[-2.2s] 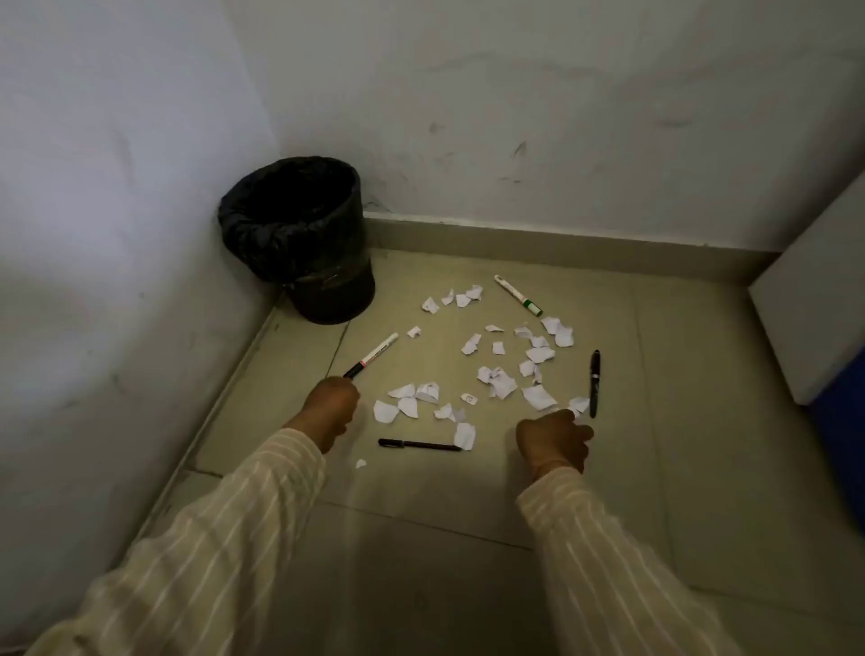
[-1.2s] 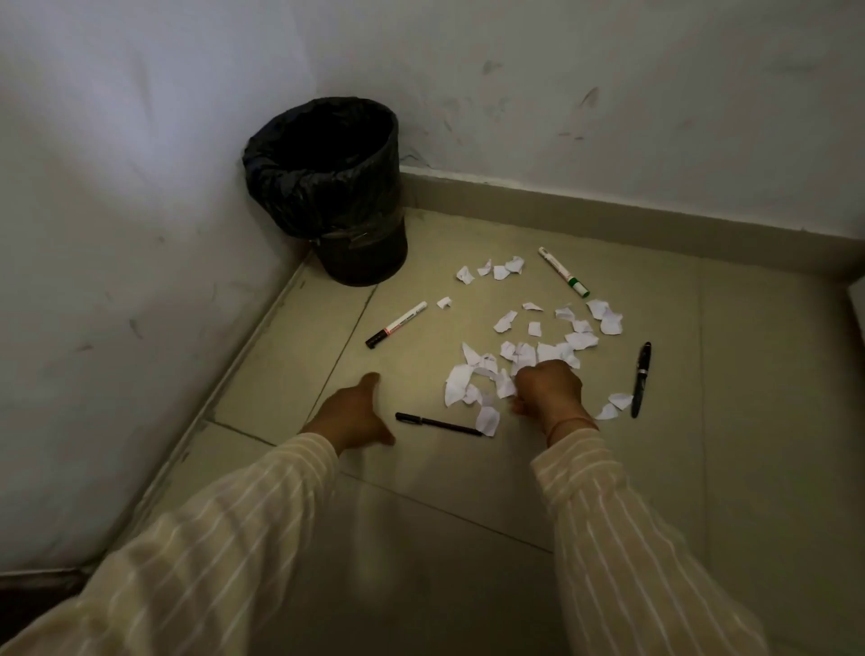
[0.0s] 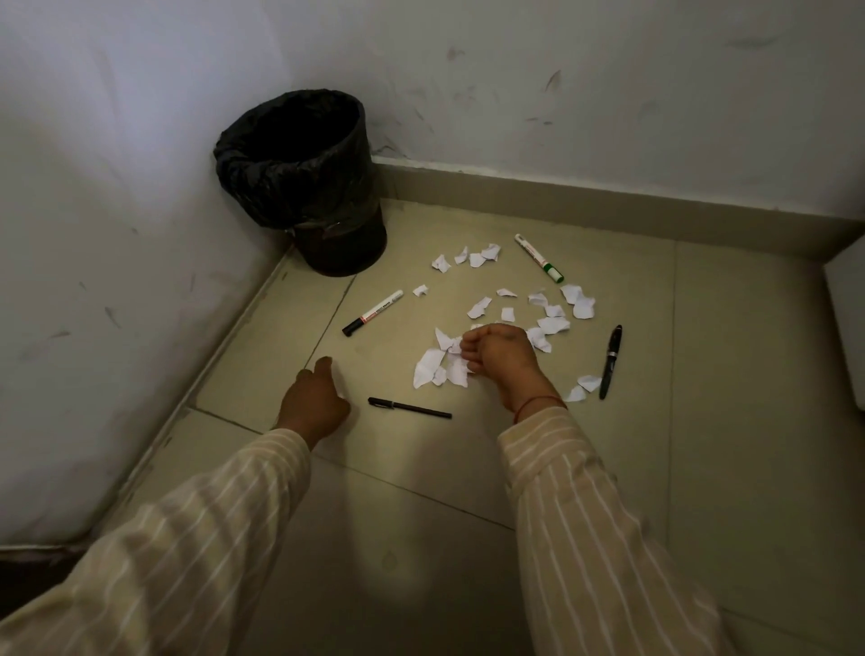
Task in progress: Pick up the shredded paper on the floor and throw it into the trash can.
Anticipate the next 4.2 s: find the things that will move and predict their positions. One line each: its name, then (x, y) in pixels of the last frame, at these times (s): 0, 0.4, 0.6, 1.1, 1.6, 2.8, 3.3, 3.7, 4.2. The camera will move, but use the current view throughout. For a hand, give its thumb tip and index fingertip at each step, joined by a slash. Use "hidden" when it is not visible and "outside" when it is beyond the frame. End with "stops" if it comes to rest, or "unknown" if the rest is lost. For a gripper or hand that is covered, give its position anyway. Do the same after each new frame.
bunch of white paper scraps: (450, 363) (455, 359) (459, 358) (469, 355) (478, 356) (461, 350) (446, 240) (298, 64) hidden

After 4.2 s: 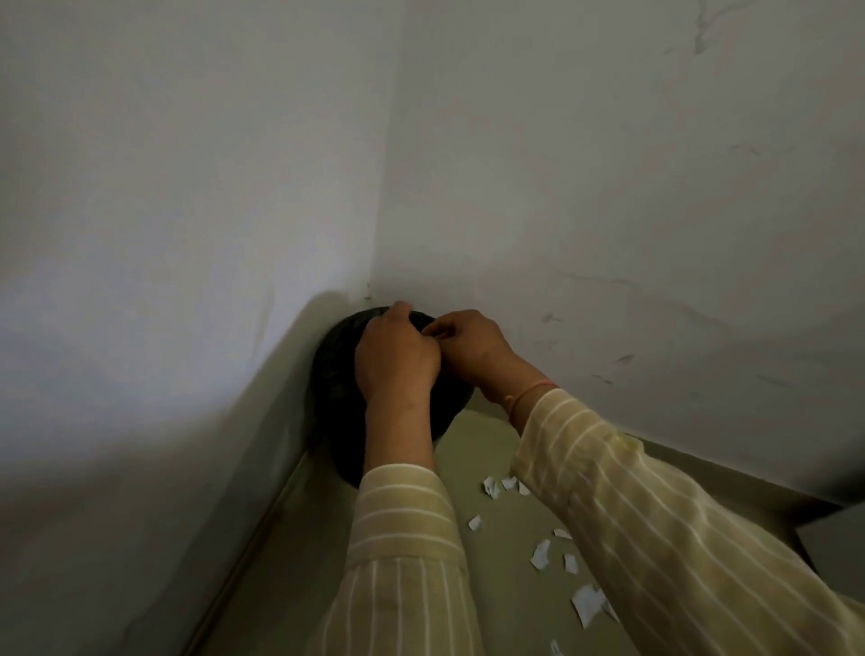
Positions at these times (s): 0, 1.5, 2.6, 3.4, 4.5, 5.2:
bunch of white paper scraps: (587, 599) (587, 599) (553, 586) (530, 388) hidden hidden
bunch of white paper scraps: (590, 545) (590, 545) (590, 545) (590, 545) (590, 545) (571, 557)
left hand: (415, 336)/(408, 304) (537, 583)/(533, 546) (578, 607)/(565, 554) (542, 403)/(550, 391) (538, 552)/(531, 520) (560, 584)/(564, 547)
right hand: (431, 345)/(422, 339) (624, 638)/(662, 634) (571, 617)/(575, 579) (541, 405)/(538, 394) (564, 624)/(581, 619) (624, 565)/(614, 550)

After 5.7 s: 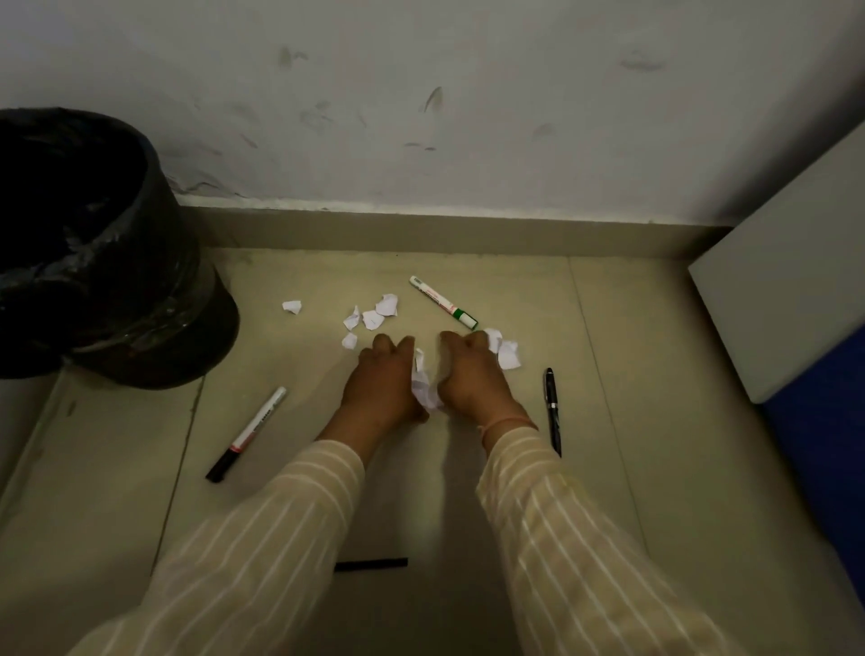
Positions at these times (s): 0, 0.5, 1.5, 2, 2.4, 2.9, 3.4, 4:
bunch of white paper scraps: (424, 385) (416, 403) hidden hidden hidden hidden hidden hidden
bunch of white paper scraps: (370, 318) (370, 318) (370, 318) (370, 318) (380, 332) (388, 335) (399, 381) (387, 406)
left hand: (427, 412)/(408, 341) (413, 417)/(419, 410) outside (413, 369)/(407, 340) (331, 318)/(315, 284) (393, 364)/(368, 305) (394, 379)/(390, 341) (347, 388)/(345, 350)
right hand: (440, 383)/(443, 344) (410, 411)/(413, 409) (175, 184)/(183, 163) (449, 372)/(489, 339) (382, 404)/(404, 366) (383, 346)/(383, 304) (410, 373)/(388, 366) (408, 395)/(384, 384)

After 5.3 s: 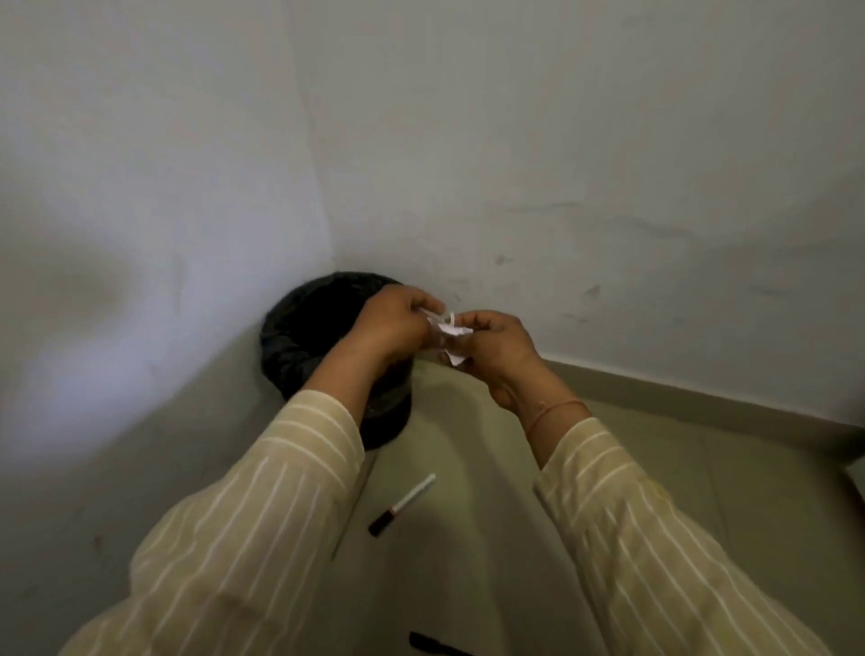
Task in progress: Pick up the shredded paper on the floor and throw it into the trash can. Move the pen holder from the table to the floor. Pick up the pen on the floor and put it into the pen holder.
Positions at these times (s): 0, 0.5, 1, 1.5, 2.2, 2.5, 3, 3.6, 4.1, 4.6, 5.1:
cream pen holder: hidden hidden hidden hidden hidden hidden (584, 445) (552, 494) (550, 502) stops
black pen with silver clip: (675, 566) (675, 566) (675, 566) (675, 566) (675, 566) (675, 566) (675, 566) (675, 566) (662, 551) (618, 451) (579, 472)
white marker with black cap: (401, 505) (401, 505) (401, 505) (401, 505) (401, 505) (401, 505) (401, 505) (401, 505) (401, 505) (427, 478) (423, 499)
left hand: (445, 344)/(442, 319) (326, 305)/(331, 286) (517, 208)/(531, 220) outside unknown
right hand: (435, 342)/(444, 334) (365, 293)/(359, 281) (575, 244)/(552, 249) unknown

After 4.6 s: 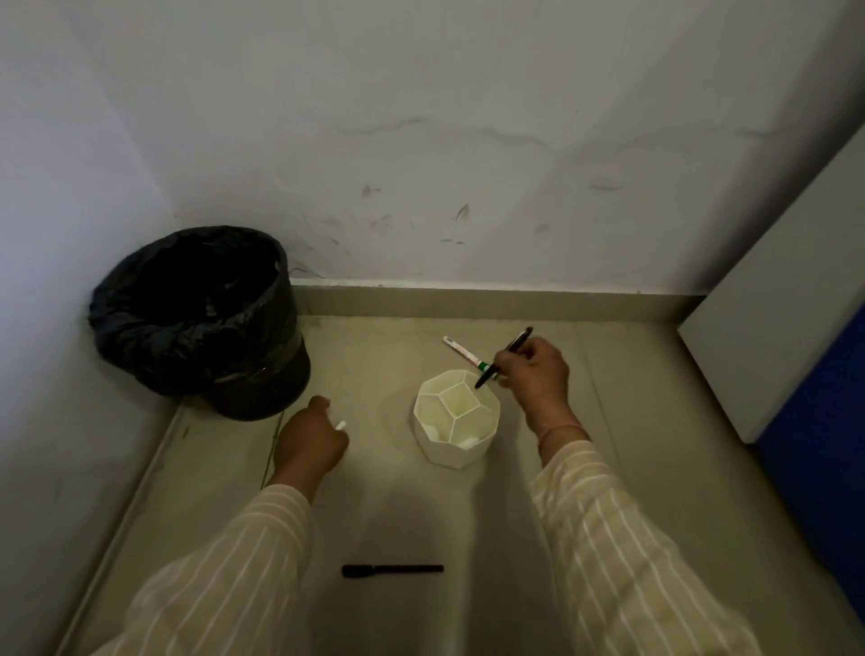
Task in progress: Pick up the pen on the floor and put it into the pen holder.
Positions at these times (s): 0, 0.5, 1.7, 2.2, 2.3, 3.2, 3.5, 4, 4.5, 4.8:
black pen with silver clip: (504, 357) (476, 387) stops
white marker with black cap: (338, 427) (339, 449) (426, 409) stops
white marker with green cap: (468, 354) (468, 354) (489, 361) (505, 365) (506, 393) (484, 432) stops
slim all-black pen: (392, 569) (392, 569) (392, 569) (392, 569) (395, 554) (425, 396) (411, 378) (423, 382) (434, 385) (441, 387)
left hand: (341, 434)/(326, 406) (326, 464)/(310, 434) (349, 359)/(355, 359) (435, 574)/(440, 522) (439, 591)/(450, 529) (428, 347)/(422, 323) (429, 352)/(431, 337) (447, 370)/(466, 347) (447, 382)/(474, 345) (461, 372)/(488, 344)
right hand: (497, 356)/(506, 357) (497, 357)/(496, 354) (503, 368)/(499, 372) (530, 342)/(529, 342) (523, 370)/(519, 370) (513, 350)/(515, 365) (516, 339)/(514, 351) (513, 349)/(513, 362) (515, 358)/(515, 369) (511, 363)/(511, 371)

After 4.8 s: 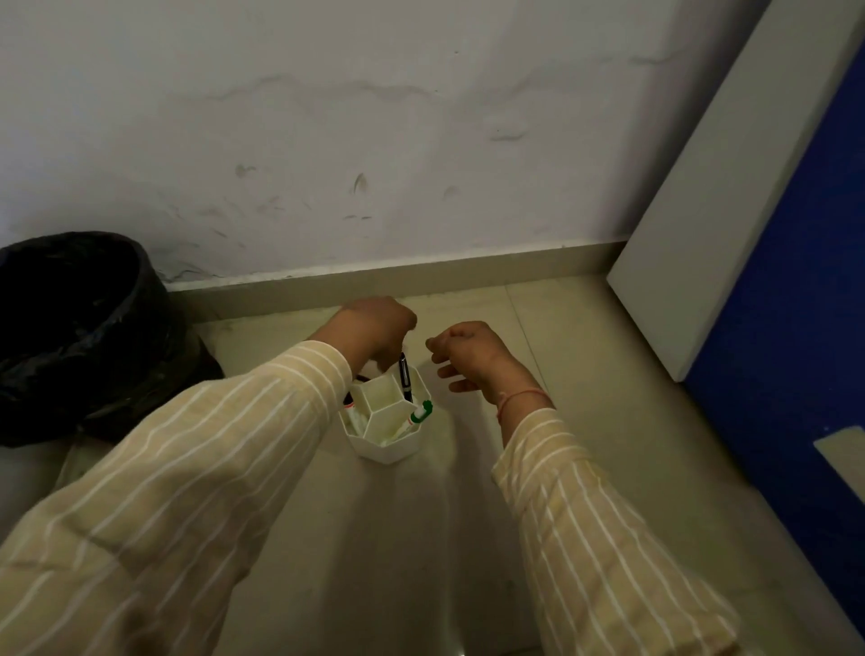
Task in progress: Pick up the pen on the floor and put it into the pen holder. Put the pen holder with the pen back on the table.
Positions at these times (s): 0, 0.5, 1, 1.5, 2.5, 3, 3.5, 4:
cream pen holder: (385, 415) (385, 415) (375, 400) (343, 325) hidden hidden hidden hidden
black pen with silver clip: (404, 377) (404, 377) (398, 362) (368, 285) hidden hidden hidden hidden
white marker with black cap: (353, 411) (353, 411) (339, 388) (302, 319) hidden hidden hidden hidden
white marker with green cap: (409, 422) (409, 422) (403, 409) (375, 336) hidden hidden hidden hidden
slim all-black pen: (361, 379) (353, 376) (343, 361) (302, 283) hidden hidden hidden hidden
left hand: (379, 360)/(408, 324) (305, 352)/(307, 332) (332, 414)/(336, 368) (296, 360)/(291, 293) unknown
right hand: (430, 342)/(433, 350) (435, 422)/(421, 396) (390, 453)/(391, 375) (368, 380)/(375, 294) unknown

